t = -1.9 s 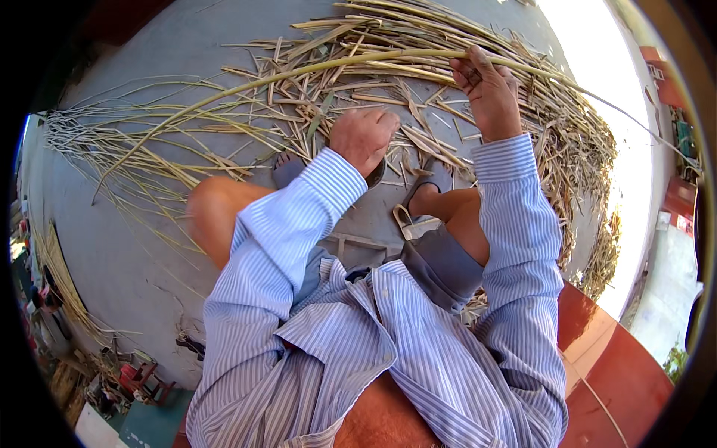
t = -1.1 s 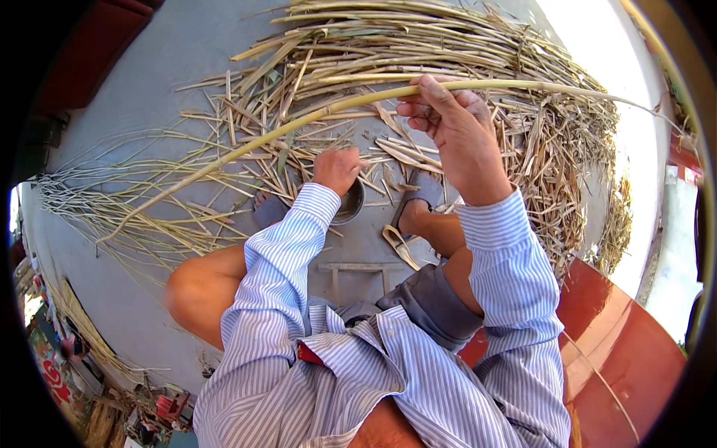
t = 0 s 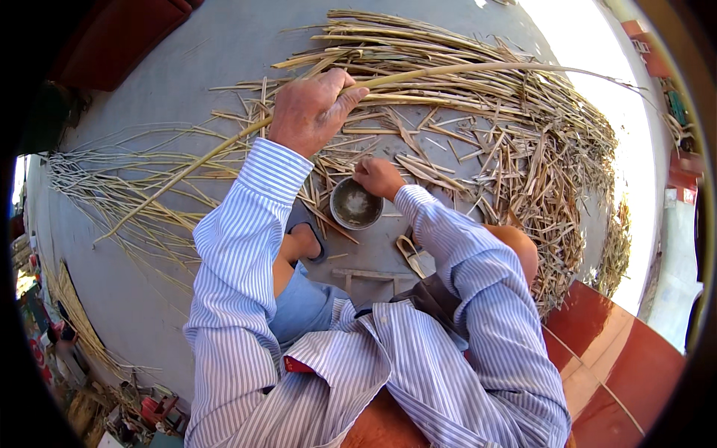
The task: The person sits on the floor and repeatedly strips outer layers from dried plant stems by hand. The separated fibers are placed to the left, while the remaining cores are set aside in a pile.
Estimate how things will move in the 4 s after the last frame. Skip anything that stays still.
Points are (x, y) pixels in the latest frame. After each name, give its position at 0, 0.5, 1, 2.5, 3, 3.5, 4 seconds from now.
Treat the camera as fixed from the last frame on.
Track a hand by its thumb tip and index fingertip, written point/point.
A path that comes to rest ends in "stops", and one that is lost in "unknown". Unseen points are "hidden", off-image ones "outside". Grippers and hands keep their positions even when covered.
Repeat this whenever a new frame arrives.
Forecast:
long thin yellow-green reed stem: (364, 85) (346, 102) (372, 77) (391, 82) (394, 76) (404, 76) (401, 85)
left hand: (364, 94)/(346, 88) (350, 116)/(332, 107) (335, 98)/(324, 97) (360, 92)/(346, 90) (381, 88)/(372, 86) (382, 86)/(363, 87) (384, 92)/(366, 92)
right hand: (356, 178)/(361, 173) (354, 200)/(358, 199) (441, 50)/(432, 38) (464, 57)/(454, 60) (457, 57)/(445, 58) (461, 72)/(447, 69) (544, 101)/(533, 93)

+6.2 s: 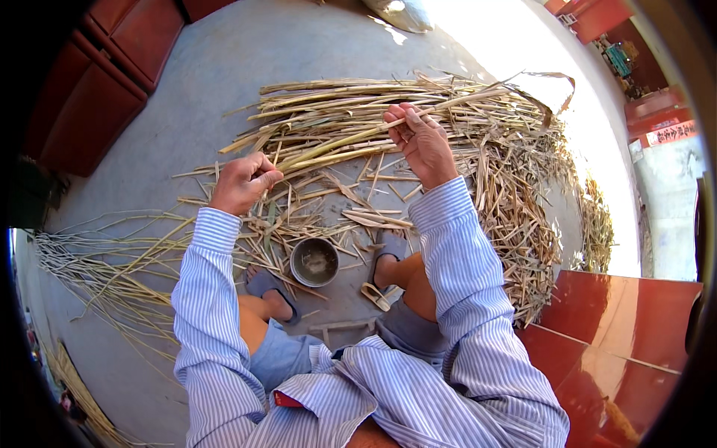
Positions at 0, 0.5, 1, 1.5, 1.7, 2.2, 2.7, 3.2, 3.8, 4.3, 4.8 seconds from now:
long thin yellow-green reed stem: (308, 156) (320, 149) (321, 144) (318, 151) (316, 152) (321, 154) (329, 156) (322, 162) (332, 164) (347, 166) (336, 169)
left hand: (277, 173)/(270, 175) (309, 159)/(296, 156) (302, 152)/(287, 160) (305, 161)/(287, 164) (300, 162)/(283, 166) (308, 165)/(296, 165) (316, 167)/(302, 169) (309, 168)/(302, 169) (318, 175)/(306, 178) (333, 177)/(322, 178) (314, 182)/(303, 184)
right hand: (413, 108)/(402, 106) (395, 106)/(386, 112) (392, 108)/(380, 102) (395, 108)/(387, 113) (420, 100)/(414, 110) (460, 111)/(450, 115) (412, 112)/(404, 117) (427, 116)/(422, 121) (423, 131)/(409, 135) (419, 124)/(413, 132) (444, 122)/(437, 116)

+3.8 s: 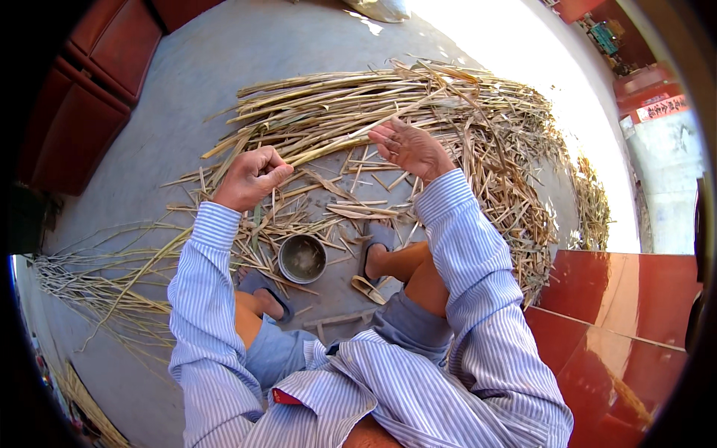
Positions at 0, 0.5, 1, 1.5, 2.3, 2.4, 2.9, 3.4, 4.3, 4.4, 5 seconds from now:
long thin yellow-green reed stem: (305, 158) (319, 159) (308, 162) (302, 157) (311, 163) (303, 168) (297, 175) (286, 199) (272, 213) (269, 210) (188, 223)
left hand: (290, 170)/(279, 174) (306, 171)/(295, 173) (287, 178)/(276, 181) (279, 163)/(267, 169) (296, 178)/(284, 178) (290, 181)/(279, 182) (279, 188)/(266, 191) (256, 219)/(244, 219) (246, 233)/(234, 233) (243, 233)/(231, 234) (231, 211)/(219, 202)
right hand: (395, 117)/(382, 123) (391, 110)/(386, 119) (416, 106)/(409, 100) (400, 105)/(394, 117) (402, 106)/(392, 112) (414, 104)/(406, 108) (417, 109)/(407, 113) (489, 125)/(485, 129) (482, 121)/(476, 129) (499, 144)/(491, 147) (475, 130)/(477, 136)

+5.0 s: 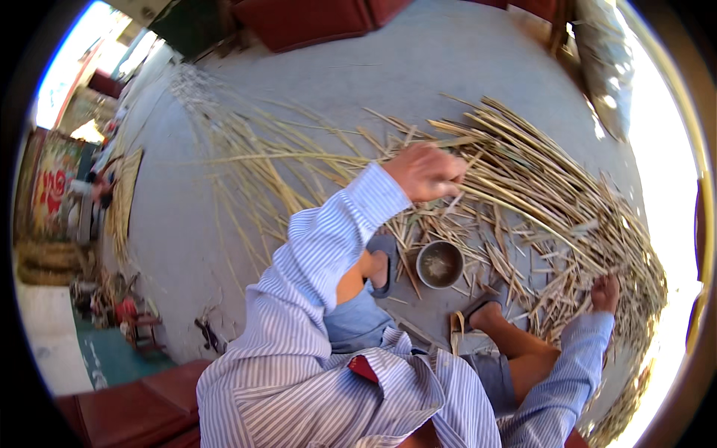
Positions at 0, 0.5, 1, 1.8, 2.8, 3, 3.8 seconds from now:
long thin yellow-green reed stem: (409, 170) (371, 95) hidden hidden hidden hidden hidden
left hand: (455, 195)/(450, 180) (461, 134)/(462, 132) (436, 201)/(440, 197) (420, 226)/(427, 206) (431, 227)/(439, 210) stops
right hand: (609, 268)/(608, 274) (580, 266)/(579, 269) (408, 178)/(407, 175) (481, 242)/(483, 232) (563, 293)/(571, 289) (558, 230)/(575, 225) (553, 223)/(560, 209)

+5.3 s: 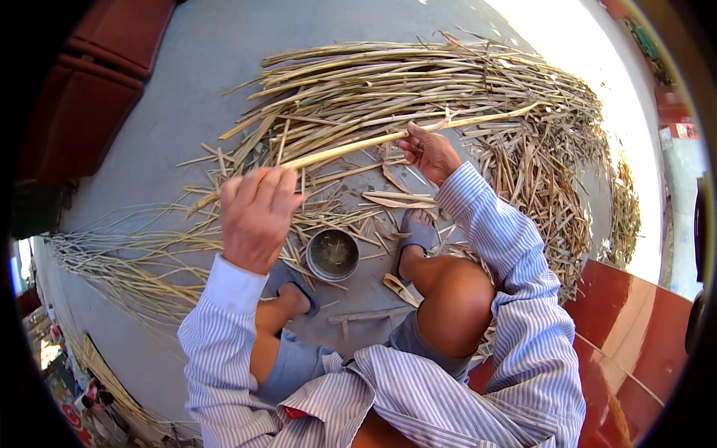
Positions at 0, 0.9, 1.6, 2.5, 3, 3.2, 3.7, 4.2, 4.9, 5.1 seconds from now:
thick yellow reed stem: (370, 143) (311, 147) (343, 145) (315, 148) (297, 156) (292, 161) (263, 147) (262, 156) (272, 153) (267, 152)
left hand: (299, 200)/(293, 170) (294, 199)/(264, 192) (293, 200)/(267, 200) (246, 232)/(221, 221) (263, 215)/(240, 218) (263, 220)/(239, 219) (231, 197)/(205, 202) (217, 234)/(194, 221) (236, 210)/(214, 212) (226, 210)/(207, 214)
right hand: (410, 124)/(406, 131) (479, 110)/(473, 107) (480, 107)/(460, 103) (459, 104)/(445, 104) (460, 96)/(444, 92) (457, 93)/(449, 96) (463, 96)/(454, 97) (445, 98)/(435, 101) (451, 92)/(434, 88) (444, 92)/(429, 92)

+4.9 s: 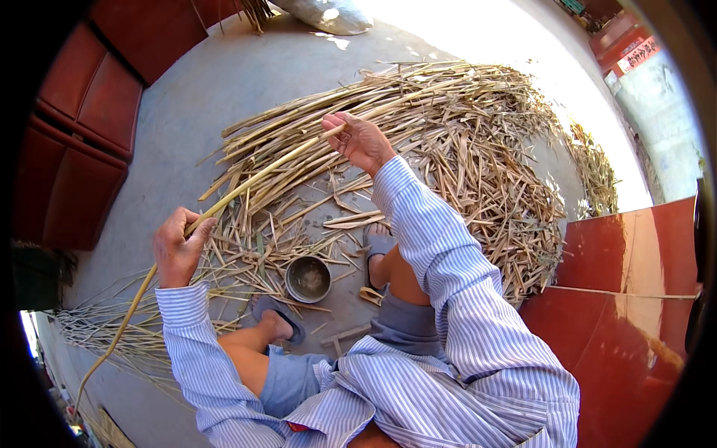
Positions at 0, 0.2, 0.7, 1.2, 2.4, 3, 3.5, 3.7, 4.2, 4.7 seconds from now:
thick yellow reed stem: (235, 192) (232, 191) (233, 193) (234, 199) (270, 187) (230, 215) (215, 203) (221, 188) (233, 212) (243, 211)
tan strip of reed sheath: hidden hidden hidden hidden hidden hidden (336, 117) (325, 127) hidden hidden
left hand: (211, 221)/(196, 225) (204, 222)/(192, 226) (213, 215)/(202, 214) (215, 218)/(205, 227) (260, 203)/(242, 214) (203, 247)/(191, 255) (217, 218)/(204, 214) (230, 190)/(219, 196) (221, 233)/(209, 238) (239, 221)/(231, 225)
right hand: (347, 113)/(336, 115) (343, 115)/(334, 119) (367, 110)/(353, 115) (376, 102)/(366, 95) (375, 101)/(378, 114) (380, 99)/(368, 102) (321, 117)/(317, 130) (293, 139)/(290, 149) (369, 98)/(353, 101) (307, 122)/(302, 125)

